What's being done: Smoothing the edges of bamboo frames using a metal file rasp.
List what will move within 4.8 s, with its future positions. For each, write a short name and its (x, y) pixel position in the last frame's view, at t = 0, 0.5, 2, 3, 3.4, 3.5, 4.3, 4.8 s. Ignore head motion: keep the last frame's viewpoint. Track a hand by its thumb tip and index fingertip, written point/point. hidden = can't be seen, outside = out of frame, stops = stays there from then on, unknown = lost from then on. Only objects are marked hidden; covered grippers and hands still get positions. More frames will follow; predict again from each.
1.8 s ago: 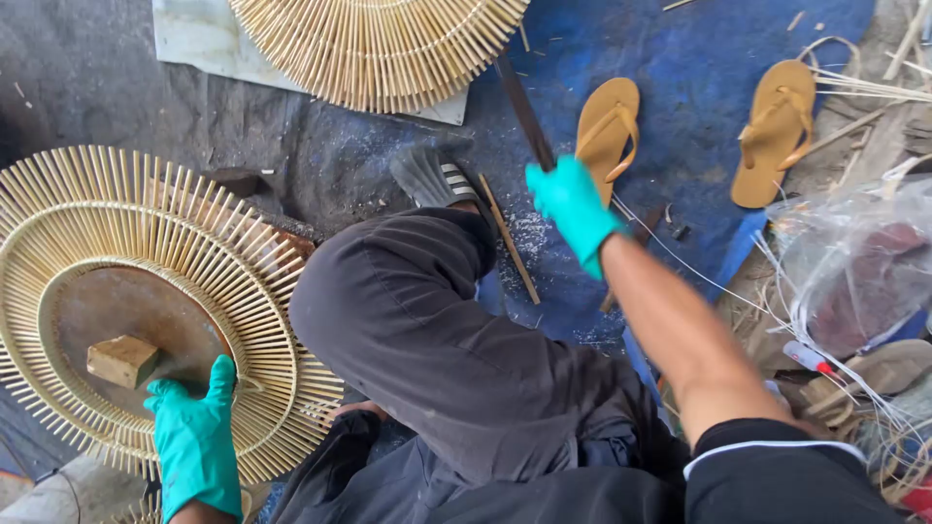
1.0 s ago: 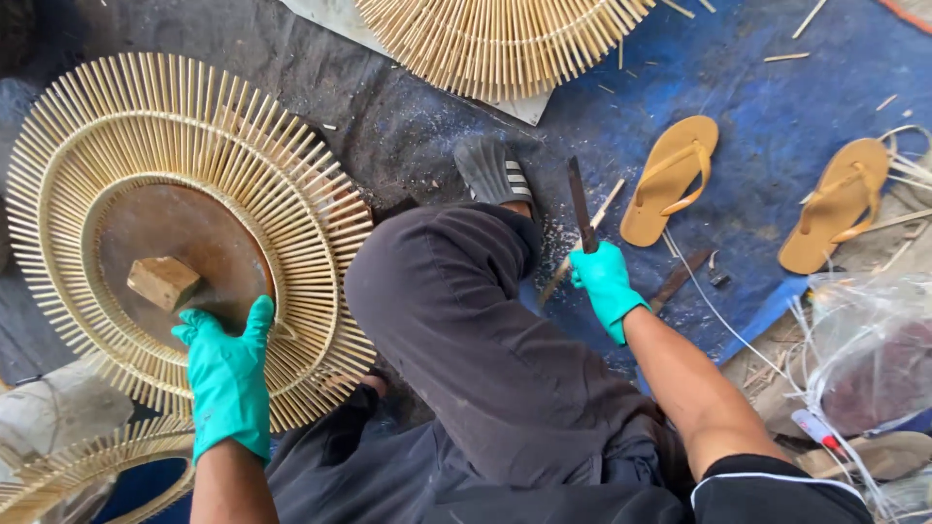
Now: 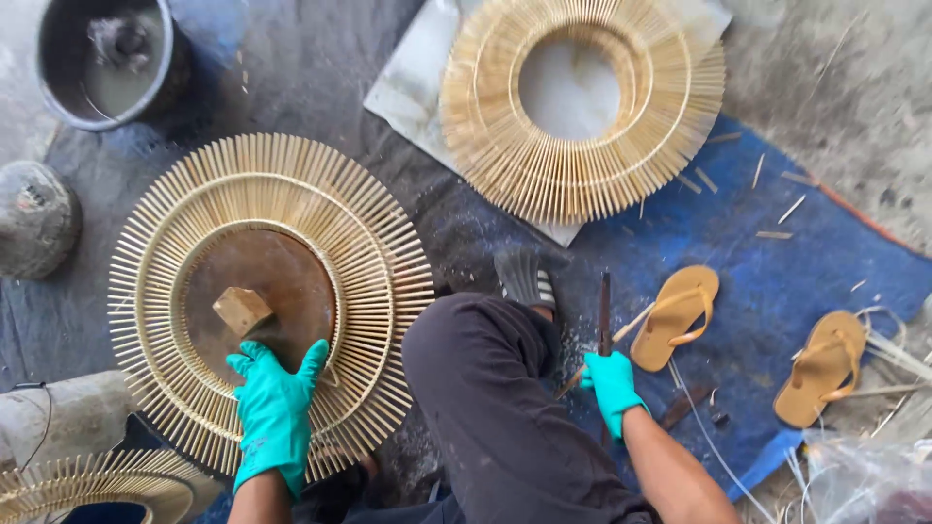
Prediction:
dark metal file rasp: (604, 335) (594, 197) (441, 104) (447, 119) (442, 136) (434, 125) (374, 285) (390, 299)
flat bamboo stick: (609, 346) (597, 347) (441, 154) (436, 158) (428, 171) (408, 169) (330, 337) (332, 352)
round spoked bamboo frame: (268, 306) (210, 329) (271, 246) (287, 244) (288, 252) (291, 252) (298, 263) (293, 266)
brown turntable disc with wooden block: (245, 307) (184, 309) (262, 242) (278, 240) (276, 241) (280, 242) stops
left hand: (323, 343)/(237, 340) (268, 344)/(230, 295) (337, 289)/(256, 262) (336, 291)/(263, 253) (335, 294)/(257, 251) (332, 298)/(260, 249) (324, 278)/(263, 248) (331, 279)/(271, 250)
right hand: (588, 350)/(590, 354) (565, 277)/(568, 273) (449, 152)/(464, 148) (444, 153)/(461, 149) (436, 167)/(453, 164) (428, 156)/(442, 154) (322, 276)/(321, 282) (330, 288)/(337, 296)

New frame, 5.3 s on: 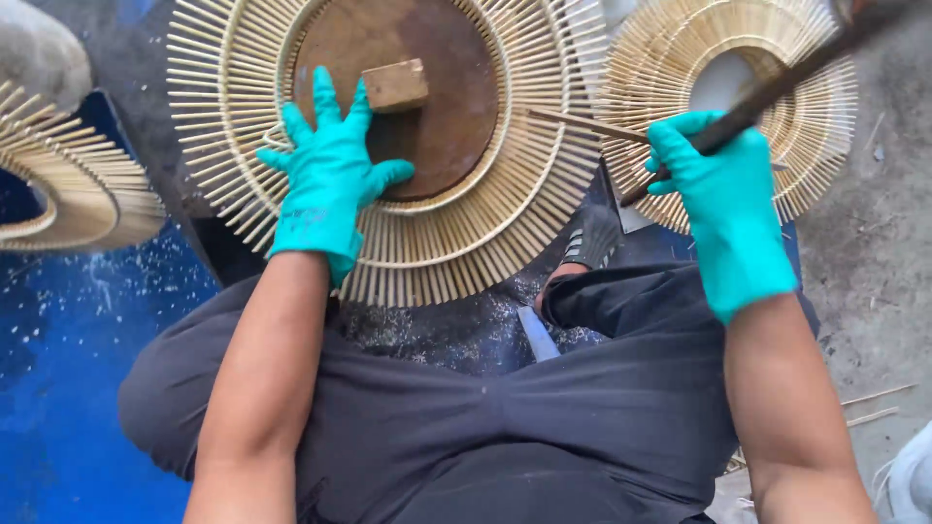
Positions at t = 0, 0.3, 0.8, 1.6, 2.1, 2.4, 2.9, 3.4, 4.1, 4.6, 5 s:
dark metal file rasp: (757, 105) (666, 112) (691, 113) (612, 306) (605, 285) (593, 291) (596, 306) (602, 302) (649, 109) (699, 106) (641, 115)
flat bamboo stick: (648, 140) (616, 143) (640, 141) (621, 260) (611, 264) (569, 277) (571, 303) (578, 300) (611, 140) (656, 137) (610, 147)
right hand: (656, 131)/(658, 133) (618, 127)/(632, 141) (627, 128)/(640, 145) (602, 259)/(571, 247) (593, 269)/(566, 256) (590, 274)/(565, 262) (591, 273)/(569, 259) (596, 266)/(575, 252) (607, 138)/(629, 139) (646, 128)/(669, 128) (604, 142)/(622, 140)

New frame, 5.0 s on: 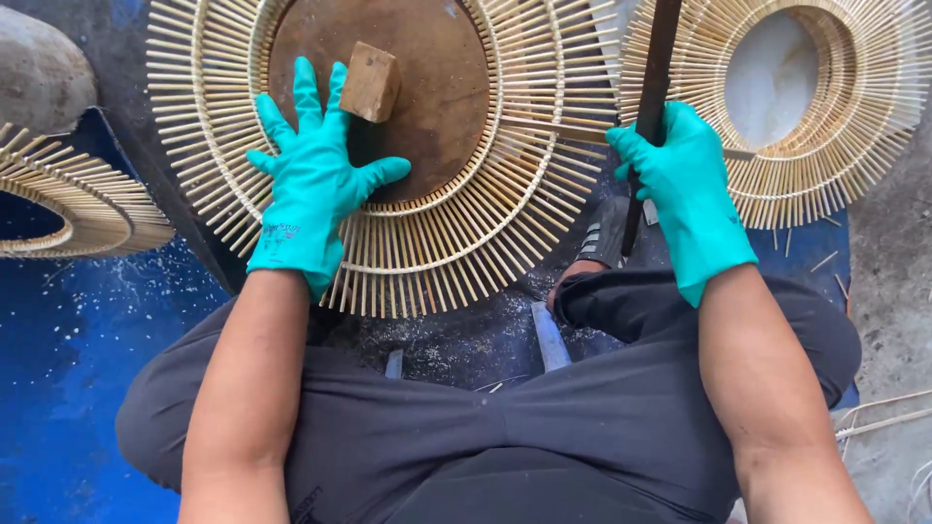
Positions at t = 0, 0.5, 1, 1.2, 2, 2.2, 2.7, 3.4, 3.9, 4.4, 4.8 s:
dark metal file rasp: (652, 102) (674, 104) (654, 113) (803, 151) (711, 275) (692, 265) (699, 276) (775, 182) (683, 100) (665, 223) (604, 293)
flat bamboo stick: (619, 138) (638, 126) (626, 140) (694, 144) (563, 224) (543, 219) (555, 233) (608, 177) (630, 133) (629, 193) (588, 256)
round spoked bamboo frame: (379, 102) (380, 101) (381, 103) (377, 100) (391, 95) (374, 98) (394, 111) (394, 78) (398, 86) (393, 85) (400, 76)
brown turntable disc with wooden block: (370, 83) (372, 85) (372, 82) (371, 75) (389, 70) (375, 63) (392, 85) (388, 63) (389, 70) (385, 67) (392, 59)
left hand: (407, 179)/(339, 70) (396, 180)/(337, 76) (399, 181)/(338, 71) (404, 172)/(332, 76) (411, 177)/(348, 68) (410, 173)/(350, 69) (404, 181)/(366, 88) (400, 184)/(363, 94) (406, 198)/(361, 87) (404, 195)/(358, 86) (403, 186)/(362, 74)
right hand: (612, 133)/(632, 129) (629, 123)/(650, 120) (623, 130)/(642, 127) (707, 132)/(725, 126) (579, 202)/(570, 195) (580, 215)/(570, 202) (583, 225)/(571, 217) (650, 160)/(646, 153) (628, 117)/(644, 129) (652, 182)/(636, 176) (593, 261)/(571, 243)

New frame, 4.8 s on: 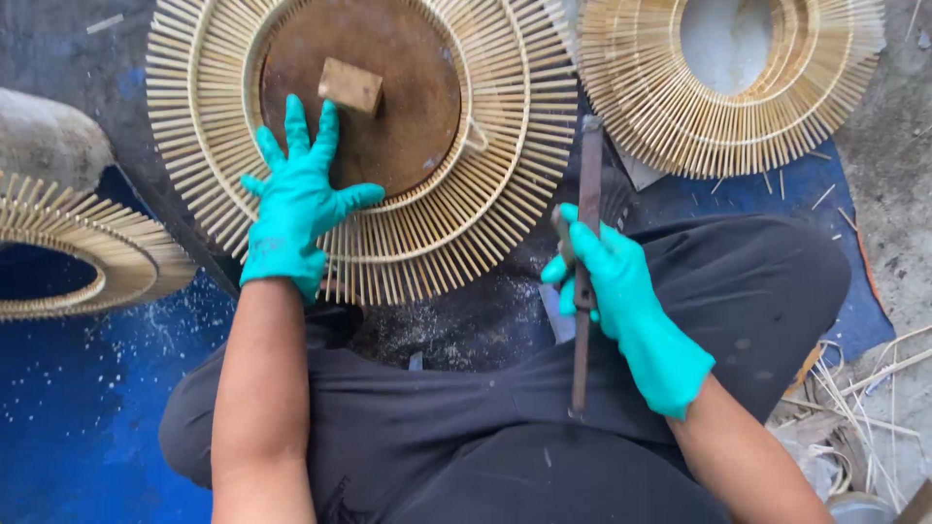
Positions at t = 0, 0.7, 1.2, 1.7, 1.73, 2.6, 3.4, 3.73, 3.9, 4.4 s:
dark metal file rasp: (585, 269) (576, 264) (654, 88) (625, 155) (627, 181) (599, 236) (657, 78) (614, 85) (614, 84) (626, 74)
flat bamboo stick: (564, 236) (571, 250) (614, 119) (571, 159) (574, 174) (570, 246) (625, 109) (580, 119) (584, 117) (602, 91)
brown turntable disc with wooden block: (351, 87) (349, 95) (347, 100) (354, 107) (353, 103) (352, 102) (351, 106) (349, 102) (351, 98) (354, 107)
left hand: (383, 201)/(327, 106) (392, 207)/(339, 122) (390, 203)/(328, 118) (390, 209)/(332, 118) (389, 209)/(332, 117) (384, 207)/(332, 117) (389, 207)/(332, 122) (392, 206)/(331, 122) (387, 207)/(336, 122) (392, 195)/(321, 111)
right hand: (566, 239)/(548, 227) (563, 237)/(543, 225) (601, 111)/(635, 65) (606, 142)/(630, 98) (611, 153)/(626, 110) (594, 213)/(585, 194) (609, 107)/(683, 30) (573, 117)/(623, 50) (577, 116)/(610, 61) (593, 87)/(625, 43)

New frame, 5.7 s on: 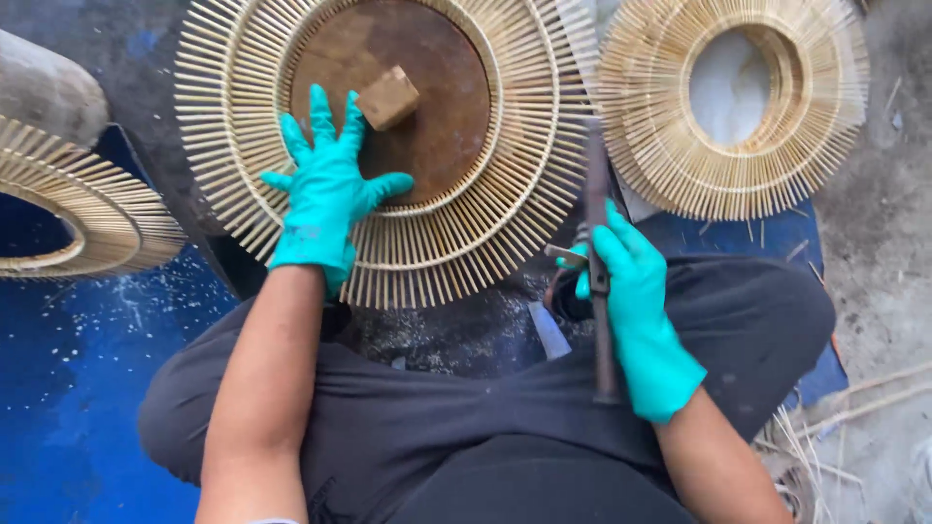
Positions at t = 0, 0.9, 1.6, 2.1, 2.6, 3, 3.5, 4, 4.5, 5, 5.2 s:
dark metal file rasp: (599, 262) (659, 225) (646, 79) (679, 54) (640, 83) (634, 85) (640, 87) (635, 90) (631, 83) (712, 276) (644, 300)
flat bamboo stick: (571, 256) (624, 232) (620, 110) (656, 88) (616, 110) (619, 124) (618, 116) (618, 130) (617, 117) (587, 156) (507, 243)
round spoked bamboo frame: (387, 108) (388, 110) (395, 106) (391, 106) (389, 108) (388, 113) (391, 110) (386, 113) (384, 111) (384, 122) (382, 128)
left hand: (413, 190)/(355, 97) (403, 191)/(360, 98) (412, 195)/(367, 109) (379, 193)/(361, 119) (410, 190)/(353, 97) (396, 194)/(354, 101) (415, 189)/(355, 95) (395, 194)/(361, 101) (409, 191)/(356, 94) (402, 144)/(331, 87) (398, 148)/(337, 92)
right hand: (605, 238)/(609, 208) (653, 208)/(663, 169) (614, 104)/(632, 103) (643, 85)/(662, 84) (612, 103)/(628, 102) (614, 116)/(628, 111) (611, 109)/(627, 107) (614, 123)/(629, 118) (607, 111)/(624, 106) (642, 208)/(633, 181) (559, 243)/(541, 213)

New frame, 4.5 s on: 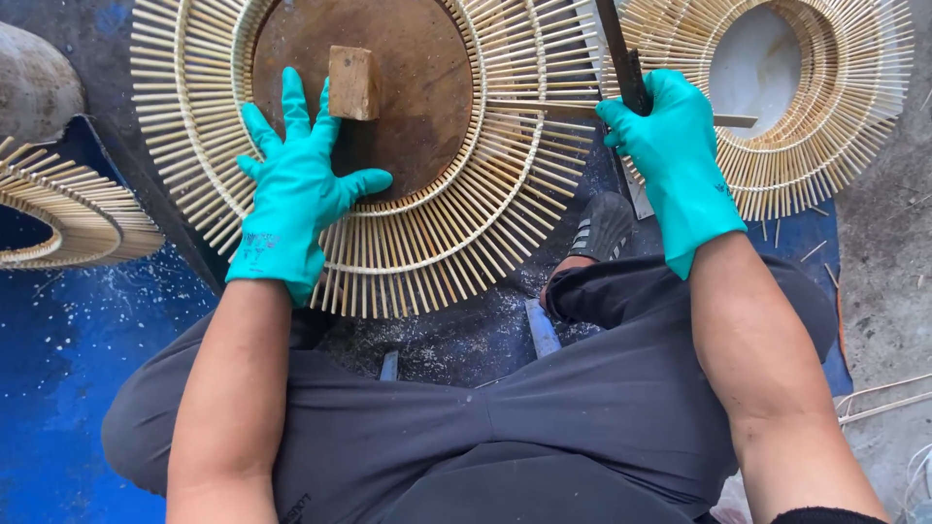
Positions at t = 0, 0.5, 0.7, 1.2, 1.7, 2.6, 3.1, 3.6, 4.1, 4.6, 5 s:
dark metal file rasp: (628, 76) (700, 300) (624, 326) (650, 329) (684, 332) (635, 319) (649, 329) (705, 335) (670, 329) (769, 126) (625, 109)
flat bamboo stick: (612, 112) (569, 163) (480, 256) (504, 273) (525, 264) (511, 241) (513, 250) (548, 262) (525, 246) (639, 142) (556, 141)
round spoked bamboo frame: (361, 102) (361, 114) (360, 120) (365, 125) (370, 121) (369, 123) (377, 125) (363, 114) (379, 116) (369, 67) (362, 77)
brown turntable disc with wooden block: (354, 84) (353, 86) (355, 96) (361, 94) (365, 90) (367, 95) (370, 94) (356, 90) (369, 93) (358, 47) (350, 53)
left hand: (389, 188)/(331, 83) (382, 138)/(304, 75) (377, 141)/(311, 80) (381, 148)/(325, 78) (372, 149)/(316, 80) (383, 149)/(307, 80) (382, 157)/(311, 84) (360, 164)/(300, 86) (376, 168)/(311, 93) (386, 187)/(322, 97) (406, 182)/(327, 104)
right hand: (601, 106)/(620, 100) (626, 223)/(618, 192) (534, 259)/(516, 225) (542, 262)/(527, 241) (555, 255)/(542, 237) (538, 254)/(530, 233) (537, 258)/(529, 242) (576, 264)/(566, 246) (554, 253)/(545, 237) (643, 144)/(649, 140) (567, 140)/(579, 151)

